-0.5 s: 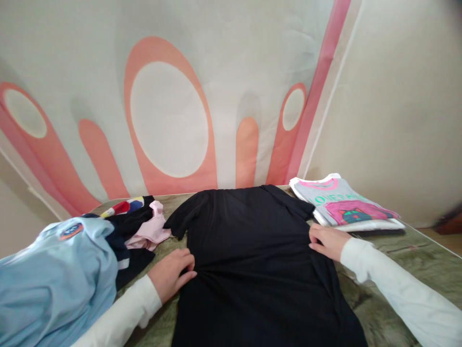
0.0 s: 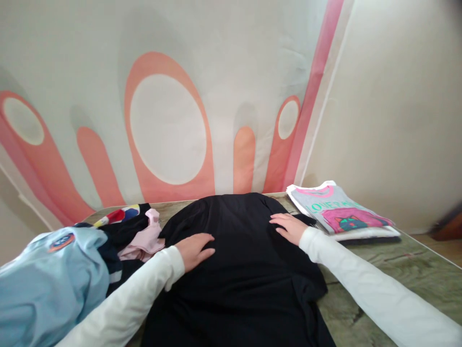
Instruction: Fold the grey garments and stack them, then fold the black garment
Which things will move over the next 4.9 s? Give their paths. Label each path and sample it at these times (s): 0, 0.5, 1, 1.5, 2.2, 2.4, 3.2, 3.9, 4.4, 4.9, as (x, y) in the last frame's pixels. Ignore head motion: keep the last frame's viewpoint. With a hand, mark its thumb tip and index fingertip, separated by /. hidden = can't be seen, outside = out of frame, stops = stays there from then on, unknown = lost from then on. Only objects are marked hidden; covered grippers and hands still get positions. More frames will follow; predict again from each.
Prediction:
black T-shirt: (240, 262) (240, 254) (239, 250) (238, 253) (240, 254) (240, 254) (244, 274) (243, 274) (245, 276) (249, 278)
left hand: (211, 249)/(212, 240) (196, 212)/(196, 206) (182, 196)/(179, 199) (192, 202)/(192, 199) (215, 212)/(213, 205) (222, 222)/(219, 211) (208, 249)/(206, 233) (213, 265)/(215, 244) (212, 289)/(217, 262) (201, 345)/(212, 311)
right hand: (282, 230)/(272, 225) (282, 201)/(281, 202) (274, 193)/(275, 192) (265, 198)/(263, 194) (253, 208)/(254, 200) (251, 215)/(251, 205) (283, 241)/(278, 227) (292, 254)/(287, 255) (328, 295)/(336, 296) outside

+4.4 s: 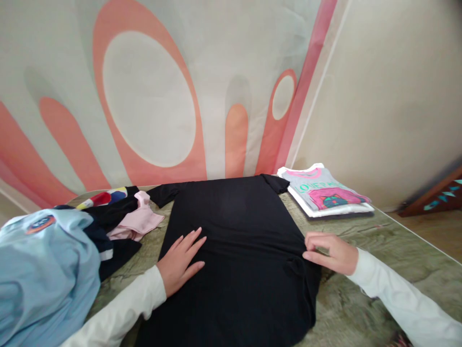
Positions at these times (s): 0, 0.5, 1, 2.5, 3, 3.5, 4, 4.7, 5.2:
black T-shirt: (235, 249) (238, 250) (239, 250) (233, 248) (231, 247) (229, 241) stops
left hand: (203, 261)/(208, 238) (193, 306)/(203, 279) (175, 296)/(168, 299) (152, 285)/(156, 258) (141, 302)/(143, 265) unknown
right hand: (307, 259)/(313, 259) (369, 309)/(350, 304) (319, 263)/(334, 270) (307, 243)/(309, 245) (318, 258)/(321, 255) (308, 247)/(307, 239) (280, 226)/(278, 216) (266, 213)/(271, 201) (252, 223)/(252, 208)

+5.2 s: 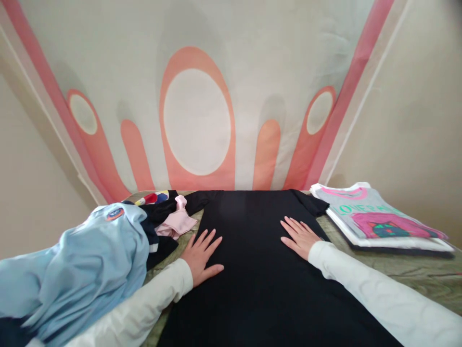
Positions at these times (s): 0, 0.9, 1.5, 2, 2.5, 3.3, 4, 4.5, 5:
black T-shirt: (257, 258) (257, 258) (257, 258) (260, 240) (260, 238) (260, 234) (257, 241) (261, 242) (258, 239)
left hand: (223, 267)/(222, 239) (233, 261)/(231, 235) (236, 219)/(229, 207) (292, 220)/(291, 214) (302, 224)/(301, 214) (250, 186)/(264, 189) unknown
right hand: (284, 240)/(282, 224) (282, 240)/(279, 222) (298, 207)/(298, 197) (313, 205)/(316, 202) unknown

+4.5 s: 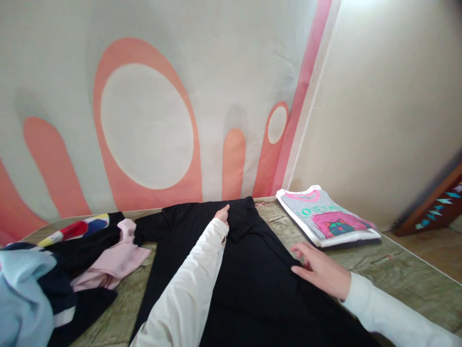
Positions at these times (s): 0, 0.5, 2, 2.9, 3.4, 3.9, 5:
black T-shirt: (231, 270) (228, 268) (234, 275) (241, 267) (233, 270) (230, 273) (226, 276)
left hand: (230, 204)/(234, 204) (226, 204)/(234, 200) (237, 209)/(234, 206) (228, 183)/(231, 185) (222, 198)/(219, 195) (218, 200)/(213, 198) (226, 221)/(218, 214)
right hand: (298, 268)/(294, 256) (290, 262)/(289, 259) (319, 288)/(319, 284) (352, 284)/(341, 277) outside/(296, 329) outside/(303, 346) (256, 238)/(259, 239)

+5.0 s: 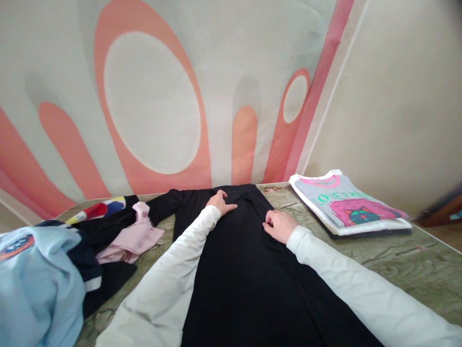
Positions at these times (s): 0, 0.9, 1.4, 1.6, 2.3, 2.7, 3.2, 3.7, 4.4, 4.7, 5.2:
black T-shirt: (235, 258) (233, 258) (235, 263) (236, 261) (238, 266) (240, 266) (234, 273) (220, 238) (235, 238) (235, 237) (240, 241)
left hand: (234, 205)/(226, 199) (223, 202)/(223, 198) (257, 220)/(263, 216) (256, 217)/(261, 214) (261, 233)/(275, 234) (265, 230)/(269, 230) (286, 273)/(287, 264) (273, 249)/(269, 226) (236, 201)/(231, 196) (232, 204)/(225, 200) (226, 197)/(224, 198)
right hand: (266, 224)/(269, 225) (271, 228)/(274, 231) (295, 264)/(298, 268) (294, 266)/(293, 271) (311, 298)/(298, 286) outside (299, 251)/(289, 247) (308, 274)/(302, 267) (287, 206)/(282, 205) (273, 185)/(267, 181) (272, 182)/(270, 183)

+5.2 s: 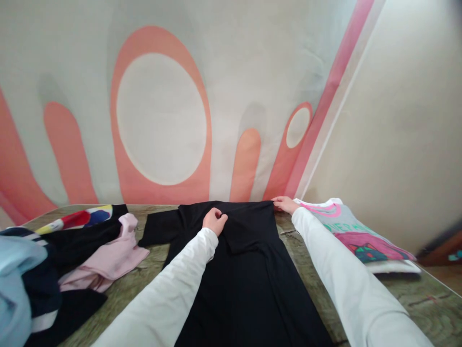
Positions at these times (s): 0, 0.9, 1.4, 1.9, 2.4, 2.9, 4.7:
black T-shirt: (235, 270) (237, 272) (235, 274) (236, 279) (234, 282) (234, 283) (242, 274)
left hand: (224, 217)/(222, 217) (228, 218)/(228, 212) (223, 221)/(224, 213) (222, 223)/(225, 215) (229, 226)/(222, 216) (253, 217)/(259, 224) unknown
right hand: (273, 204)/(270, 204) (267, 202)/(270, 203) (270, 202)/(274, 199) (258, 246)/(258, 230) (261, 251)/(260, 235) (262, 233)/(258, 220) (258, 208)/(256, 203)

